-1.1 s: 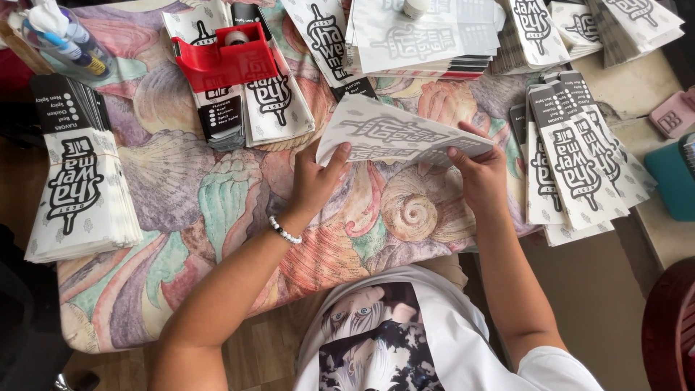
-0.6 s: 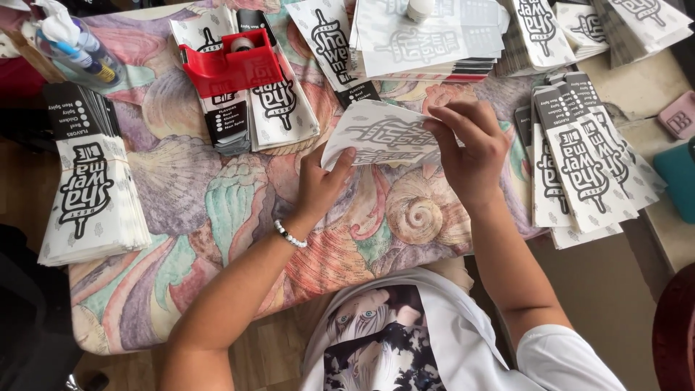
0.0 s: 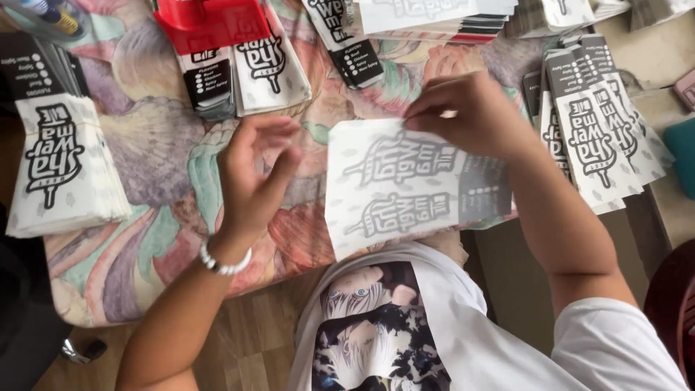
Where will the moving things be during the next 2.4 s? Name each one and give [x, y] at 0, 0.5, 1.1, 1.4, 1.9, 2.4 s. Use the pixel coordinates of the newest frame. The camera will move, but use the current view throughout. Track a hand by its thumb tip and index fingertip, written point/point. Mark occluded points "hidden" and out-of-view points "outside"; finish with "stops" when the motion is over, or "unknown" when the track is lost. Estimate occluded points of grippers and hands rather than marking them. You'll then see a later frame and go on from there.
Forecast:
white printed shawarma wrapper sheet: [415, 187] [388, 200] [385, 202] stops
left hand: [300, 150]/[291, 123] [331, 149]/[333, 144] [315, 146]/[312, 153] [310, 147]/[316, 155] [310, 149]/[320, 160] [317, 158]/[316, 159]
right hand: [406, 124]/[406, 121] [367, 145]/[365, 144] [378, 143]/[381, 148] [375, 146]/[366, 146] [372, 155]/[360, 153] [376, 159]/[339, 149]

